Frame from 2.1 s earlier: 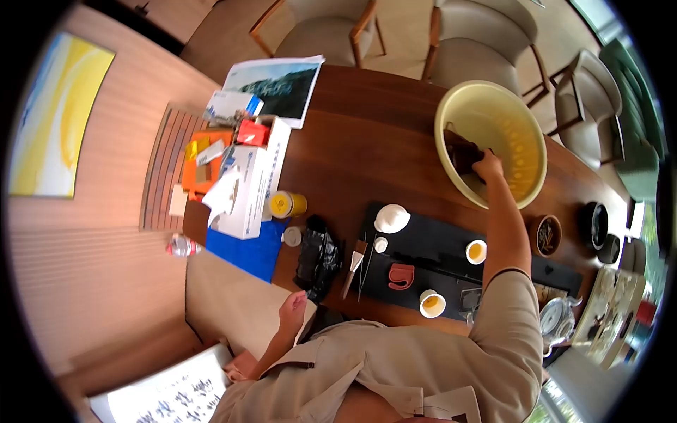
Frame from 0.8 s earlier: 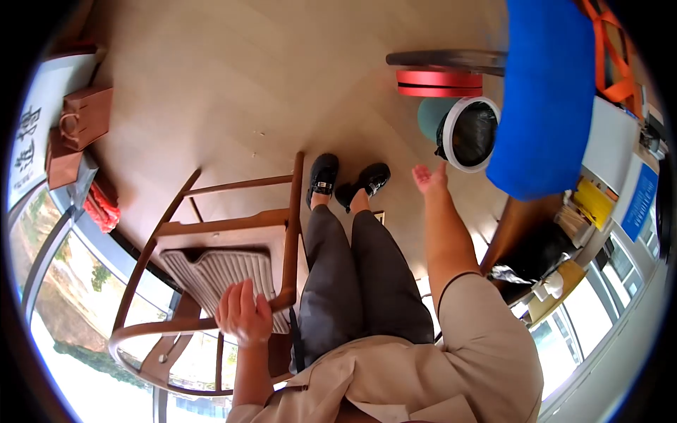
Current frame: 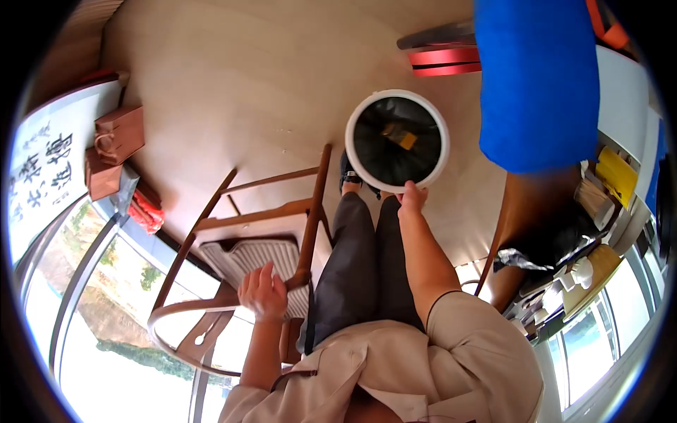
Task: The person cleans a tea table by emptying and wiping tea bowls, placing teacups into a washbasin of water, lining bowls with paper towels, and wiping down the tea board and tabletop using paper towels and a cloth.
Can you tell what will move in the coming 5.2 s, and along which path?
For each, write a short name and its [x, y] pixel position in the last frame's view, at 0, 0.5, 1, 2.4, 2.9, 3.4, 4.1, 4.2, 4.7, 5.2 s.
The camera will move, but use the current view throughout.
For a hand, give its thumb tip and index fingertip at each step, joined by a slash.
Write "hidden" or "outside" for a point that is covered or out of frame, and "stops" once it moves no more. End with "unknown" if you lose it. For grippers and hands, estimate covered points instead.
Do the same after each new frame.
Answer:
teal trash bin with white rim and black liner: [397, 142] [368, 186] outside hidden [639, 316] [641, 309] hidden hidden hidden hidden
brown ceramic bowl: [534, 331] [534, 331] [534, 331] [530, 325] [532, 323] [565, 354] hidden hidden hidden hidden
left hand: [275, 274]/[270, 264] [282, 245]/[270, 228] unknown
right hand: [408, 180]/[417, 181] [417, 228]/[429, 215] [563, 374]/[556, 344] [526, 333]/[520, 331] [524, 330]/[523, 331] [557, 364]/[562, 354] unknown

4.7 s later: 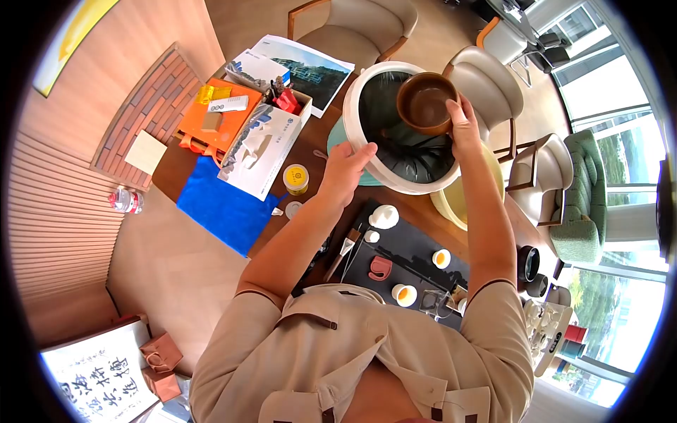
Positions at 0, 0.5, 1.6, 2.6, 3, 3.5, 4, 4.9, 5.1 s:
teal trash bin with white rim and black liner: [402, 130] [386, 126] [357, 116] stops
brown ceramic bowl: [427, 103] [418, 108] [456, 115] [470, 139] [488, 157] [477, 150] [456, 126] [455, 138] [477, 162]
white paper towel: hidden hidden [230, 103] [341, 101] [371, 97] [381, 97] [383, 97] [392, 42] [359, 72]
left hand: [371, 145]/[373, 150] [351, 140]/[352, 141] [217, 102]/[219, 95] [419, 106]/[422, 108] [419, 143]/[432, 129] [404, 139]/[412, 130] [408, 82]/[424, 81] [407, 53]/[404, 33] [364, 78]/[360, 63]
right hand: [448, 100]/[452, 93] [423, 130]/[430, 92] [470, 108]/[455, 101] [408, 147]/[450, 114] [440, 151]/[461, 121] [438, 156]/[459, 120] [414, 142]/[456, 102] [479, 141]/[470, 124] [499, 170]/[486, 151]

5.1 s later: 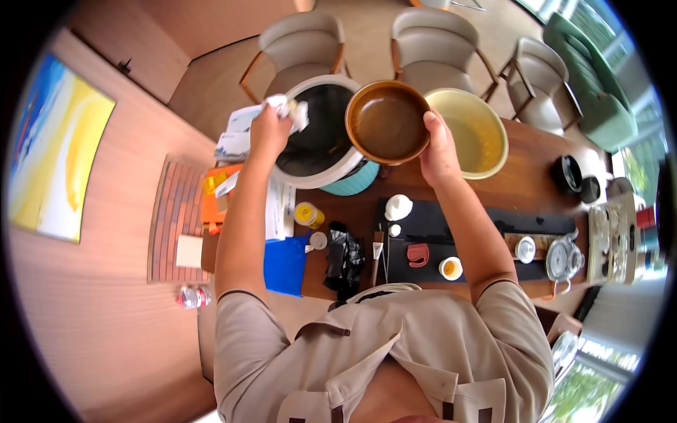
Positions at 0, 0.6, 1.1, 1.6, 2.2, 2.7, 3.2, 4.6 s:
brown ceramic bowl: [388, 122] [543, 185] [519, 182] stops
white paper towel: [290, 110] [305, 135] [297, 134] hidden hidden [301, 138] stops
wide black bowl: [567, 173] [567, 173] [567, 173] [567, 173] [565, 176] [532, 161] [459, 173] [560, 187]
used paper liner with green wrapper: [570, 172] [570, 172] [570, 172] [570, 172] [567, 174] [537, 162] [471, 184] hidden
left hand: [289, 116]/[281, 106] [313, 148]/[312, 144] [305, 147]/[298, 148] [303, 157]/[296, 159] [376, 118]/[373, 107] [536, 166]/[554, 143] [454, 196]/[473, 168] [317, 140]/[320, 132]
right hand: [427, 111]/[414, 103] [545, 194]/[543, 194] [524, 191]/[522, 188] [566, 183]/[559, 191] [567, 189]/[565, 192] [546, 186]/[543, 178] [489, 199]/[489, 187] [564, 202]/[559, 204]

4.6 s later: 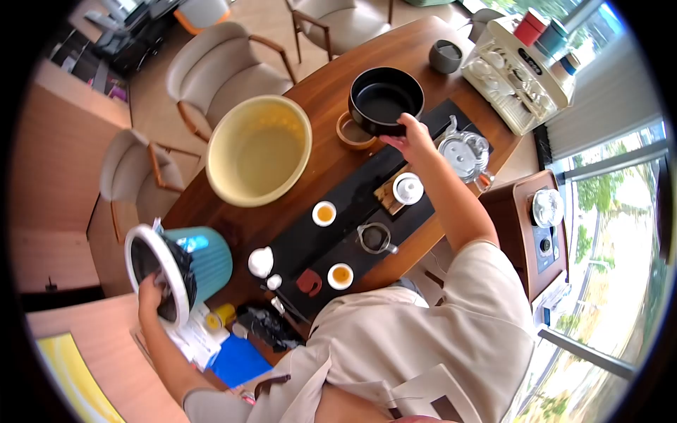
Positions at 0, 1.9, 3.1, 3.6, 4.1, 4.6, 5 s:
wide black bowl: [386, 102] [391, 87] stops
white paper towel: hidden hidden [160, 344] [163, 354] [239, 388] [270, 347] [275, 338]
left hand: [162, 283]/[160, 273] [164, 317]/[167, 325] [156, 351]/[160, 349] [137, 356]/[138, 352] [215, 374]/[219, 365] [234, 358]/[253, 332] [251, 342]/[244, 326]
right hand: [398, 117]/[398, 122] [433, 66]/[441, 67] [292, 208]/[289, 199] [258, 346]/[252, 342] [250, 391]/[213, 352] [267, 312]/[260, 310] [305, 330]/[295, 306]

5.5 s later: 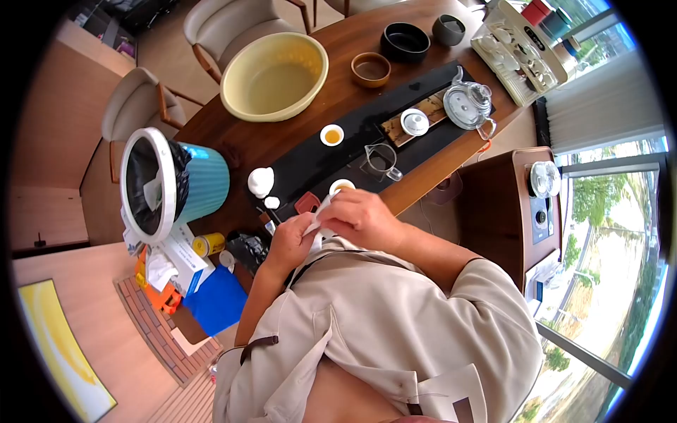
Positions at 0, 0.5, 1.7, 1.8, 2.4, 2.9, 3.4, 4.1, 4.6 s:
white paper towel: [318, 218] [291, 243] [145, 233] [147, 233] [163, 237] [276, 162] [280, 247] [279, 216] [293, 188]
white gaiwan bowl: [414, 123] [407, 118] [124, 193] [145, 191] [144, 179] [264, 109] [275, 80] [294, 76] [294, 76]
white gaiwan lid: [415, 121] [406, 117] [206, 148] [238, 140] [268, 135] [269, 108] [288, 95] [304, 85] [304, 85]
small white teacup: [332, 135] [332, 135] [332, 135] [332, 135] [332, 135] [332, 135] [332, 135] [332, 135] [305, 108]
left hand: [314, 232]/[318, 212] [292, 215]/[291, 218] [135, 204]/[123, 193] [150, 194]/[133, 181] [125, 187]/[149, 181] [243, 109]/[274, 116] [264, 214]/[268, 213] [323, 210]/[324, 171] [336, 186]/[333, 163]
right hand: [331, 218]/[329, 211] [404, 127]/[403, 100] [204, 150]/[191, 153] [236, 141]/[223, 142] [268, 129]/[261, 127] [260, 121]/[264, 93] [280, 81]/[274, 69] [330, 134]/[303, 124] [313, 110]/[300, 96]

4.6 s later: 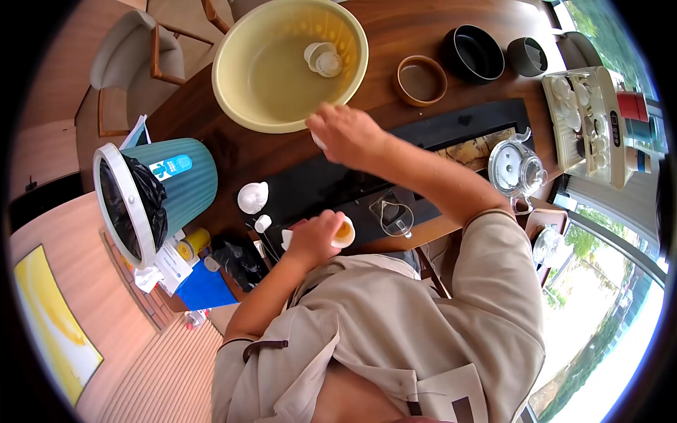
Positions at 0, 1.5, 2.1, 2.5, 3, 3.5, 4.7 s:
white paper towel: [288, 239] [235, 170] [281, 282] [280, 303] [290, 278] [302, 298] [436, 257]
small white teacup: [319, 137] [304, 89] stops
small white teacup: [342, 232] [269, 75] stops
left hand: [337, 243]/[340, 217] [301, 145]/[296, 136] [290, 276]/[282, 262] [284, 307]/[277, 300] [279, 271]/[281, 257] [292, 287]/[295, 278] [418, 260]/[429, 236]
right hand: [329, 146]/[316, 124] [390, 235]/[389, 197] [288, 38]/[271, 12] [286, 44]/[267, 24] [311, 281]/[297, 254] [318, 304]/[317, 287] [443, 267]/[444, 228]

